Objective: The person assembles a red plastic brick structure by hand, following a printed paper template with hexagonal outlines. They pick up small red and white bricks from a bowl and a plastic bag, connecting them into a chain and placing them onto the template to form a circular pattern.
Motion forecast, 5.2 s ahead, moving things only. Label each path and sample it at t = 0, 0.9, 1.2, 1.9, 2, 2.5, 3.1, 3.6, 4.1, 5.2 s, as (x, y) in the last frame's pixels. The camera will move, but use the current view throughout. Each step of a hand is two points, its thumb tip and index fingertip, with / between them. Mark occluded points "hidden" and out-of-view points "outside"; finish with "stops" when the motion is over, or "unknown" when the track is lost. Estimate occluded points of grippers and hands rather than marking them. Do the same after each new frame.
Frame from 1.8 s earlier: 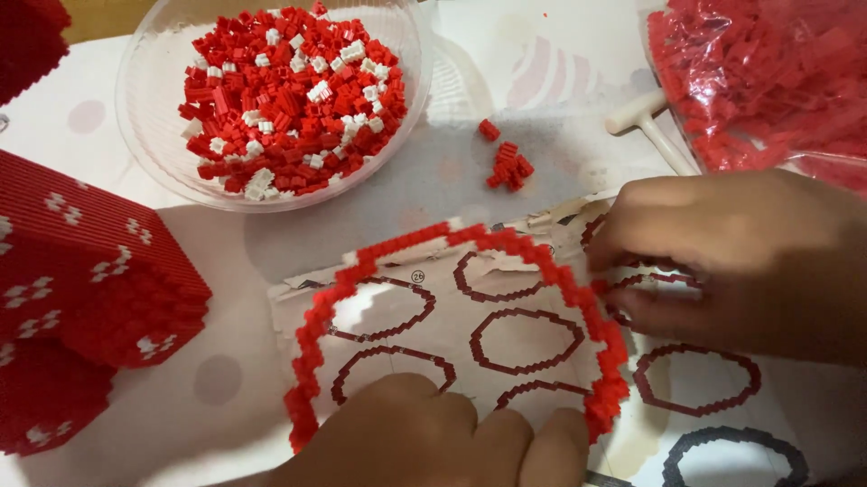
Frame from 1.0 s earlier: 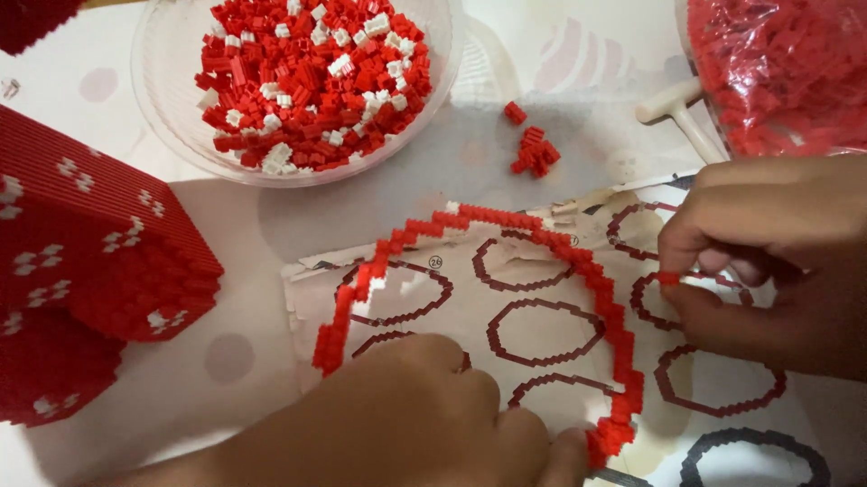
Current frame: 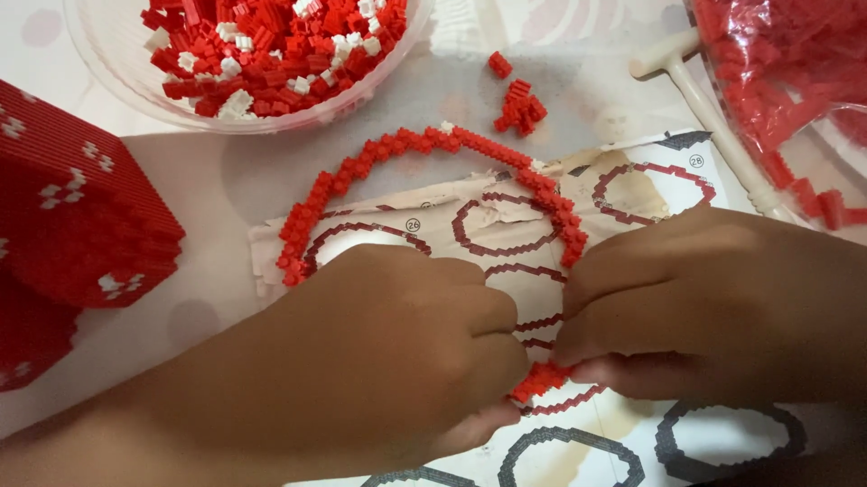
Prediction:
ring of red bricks: (433, 275) (433, 272) (435, 268) (434, 270) (437, 268) (445, 313) (442, 309) (442, 300) (443, 314) (446, 326)
left hand: (512, 409)/(467, 380) (500, 430)/(472, 377) (504, 418)/(468, 387) (492, 421)/(473, 378) (512, 394)/(475, 381) (545, 395)/(522, 418) (515, 401)/(473, 449) (511, 416)/(478, 419) (494, 452)/(510, 415) (516, 458)/(538, 371)
right hand: (583, 366)/(566, 357) (587, 355)/(566, 361) (583, 360)/(559, 355) (589, 365)/(558, 366) (585, 348)/(569, 353) (609, 358)/(601, 339) (611, 381)/(588, 339) (667, 139)/(649, 80) (657, 229)/(718, 197) (855, 327)/(849, 208)

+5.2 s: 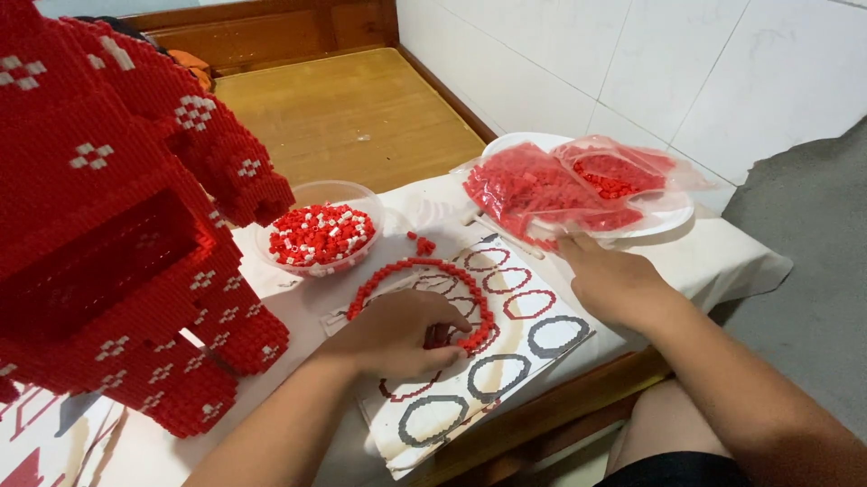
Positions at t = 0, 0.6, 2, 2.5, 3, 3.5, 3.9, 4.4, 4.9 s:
right hand: (584, 278)/(560, 242) (575, 260)/(559, 231) (569, 255)/(557, 237) (563, 259)/(549, 240) (549, 253)/(552, 243) (562, 250)/(567, 237) (576, 255)/(570, 242) (583, 257)/(580, 242) (579, 260)/(578, 246)

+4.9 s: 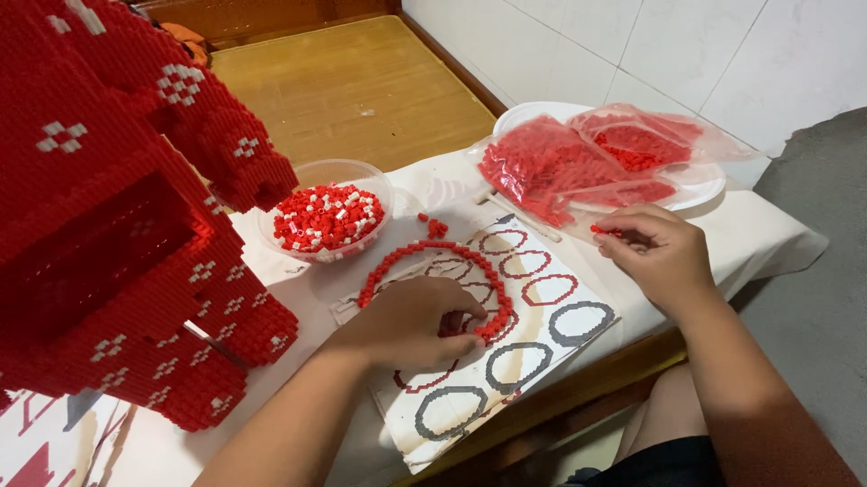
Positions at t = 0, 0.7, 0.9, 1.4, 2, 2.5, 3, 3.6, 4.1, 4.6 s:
small bunch of long red bricks: (600, 230) (517, 243) (472, 212) stops
long red brick: hidden hidden hidden hidden hidden hidden hidden (427, 263) (450, 280) hidden
left hand: (475, 340)/(482, 324) (477, 337)/(481, 315) (473, 338)/(481, 315) (470, 335)/(480, 315) (476, 337)/(481, 315) (474, 336)/(480, 314) (473, 341)/(481, 322) (478, 344)/(472, 343) (470, 352)/(454, 348) (467, 344)/(447, 345)
right hand: (600, 241)/(599, 226) (512, 255)/(510, 238) (465, 233)/(461, 218) (612, 218)/(593, 207) (606, 240)/(560, 222) (581, 234)/(580, 223) (598, 233)/(594, 218) (432, 266)/(418, 260) (457, 284)/(438, 276) (459, 285)/(452, 290)

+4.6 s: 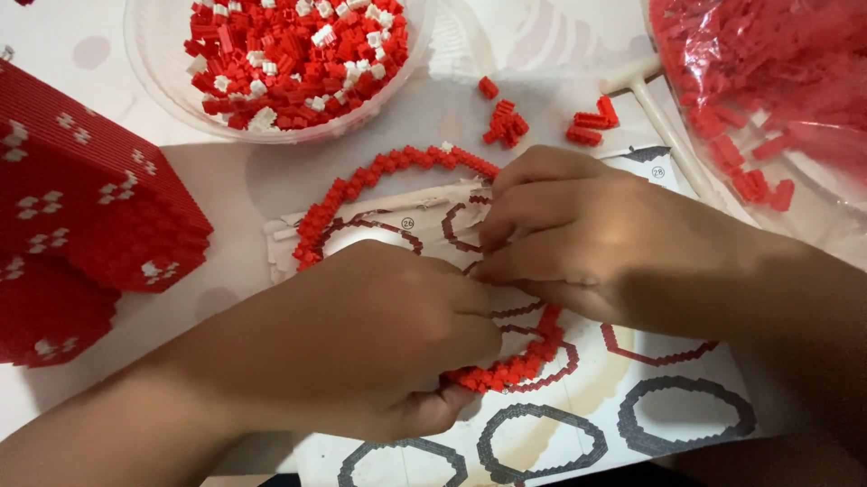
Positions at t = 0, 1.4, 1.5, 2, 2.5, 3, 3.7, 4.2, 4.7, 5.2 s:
ring of red bricks: (429, 271) (426, 282) (425, 282) (418, 284) (423, 281) (418, 278) (416, 277) (426, 253) stops
long red brick: hidden (525, 179) (525, 174) (530, 160) (560, 280) (533, 275) (533, 298) (526, 284) (500, 340) (488, 356)
left hand: (468, 390)/(434, 376) (489, 403)/(435, 386) (480, 416)/(440, 388) (439, 385)/(413, 401) (444, 413)/(401, 353) (408, 393)/(365, 382) (354, 373)/(364, 382) (359, 331)/(331, 340) (429, 379)/(421, 376) (432, 374)/(424, 379)
right hand: (498, 279)/(483, 273) (508, 185)/(507, 169) (509, 182)/(510, 169) (517, 176)/(513, 148) (565, 297)/(486, 277) (548, 286)/(527, 282) (544, 320)/(526, 304) (529, 302)/(517, 295) (498, 348)/(487, 337) (497, 362)/(505, 366)

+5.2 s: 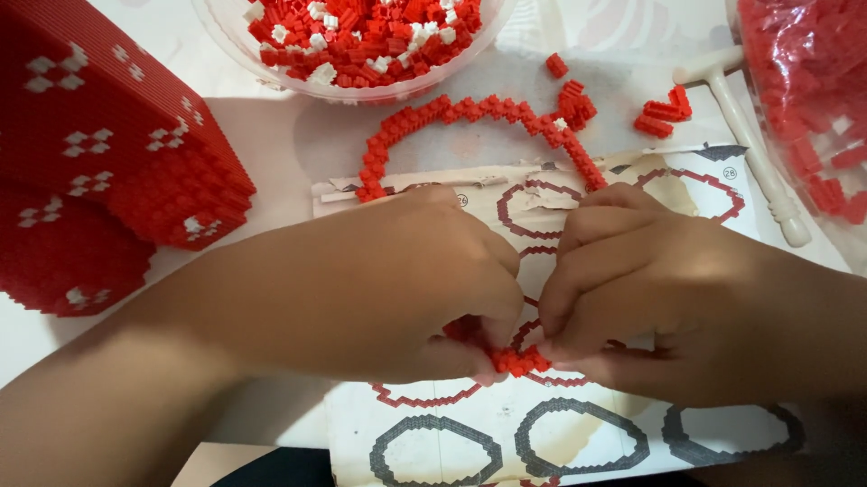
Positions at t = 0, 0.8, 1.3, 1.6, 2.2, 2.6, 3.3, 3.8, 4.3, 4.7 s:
left hand: (486, 364)/(476, 368) (472, 357)/(421, 343) (452, 344)/(390, 339) (450, 346)/(418, 357) (445, 341)/(384, 336) (454, 350)/(394, 349) (453, 352)/(392, 348) (448, 339)/(386, 339) (451, 347)/(394, 342) (453, 346)/(396, 342)
right hand: (555, 358)/(561, 363) (559, 357)/(573, 366) (554, 354)/(573, 356) (570, 342)/(571, 360) (582, 342)/(584, 350) (573, 343)/(568, 356) (572, 343)/(569, 357) (559, 346)/(571, 360) (556, 370)/(590, 363) (572, 384)/(582, 373)

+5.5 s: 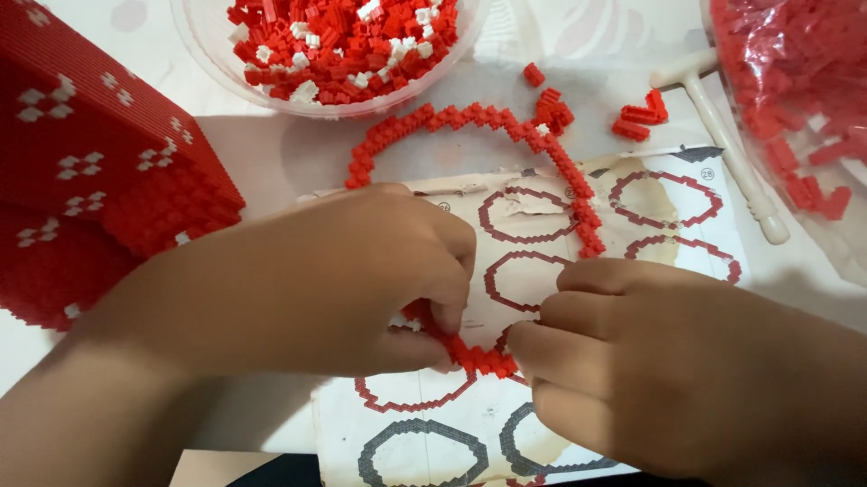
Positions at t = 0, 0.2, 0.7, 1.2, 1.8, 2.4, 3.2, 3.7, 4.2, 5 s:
ring of red bricks: (473, 241) (474, 241) (515, 250) (534, 257) (521, 266) (521, 267) (464, 277) (455, 254) (446, 247) (444, 237)
long red brick: hidden hidden hidden hidden hidden hidden hidden hidden (644, 108) (563, 201)
left hand: (440, 354)/(388, 354) (440, 351)/(396, 356) (465, 368)/(484, 343) (482, 367)/(495, 309) (598, 436)/(578, 357) (594, 438)/(573, 349) (459, 417)/(424, 401) (467, 389)/(423, 364) (472, 378)/(435, 353) (446, 387)/(422, 356)
right hand: (556, 381)/(607, 401) (581, 386)/(614, 405) (607, 404)/(538, 278) (583, 392)/(566, 314) (587, 399)/(584, 317) (611, 409)/(577, 316) (605, 136)/(597, 134) (586, 145)/(576, 74) (669, 98)/(666, 89) (574, 228)/(559, 175)

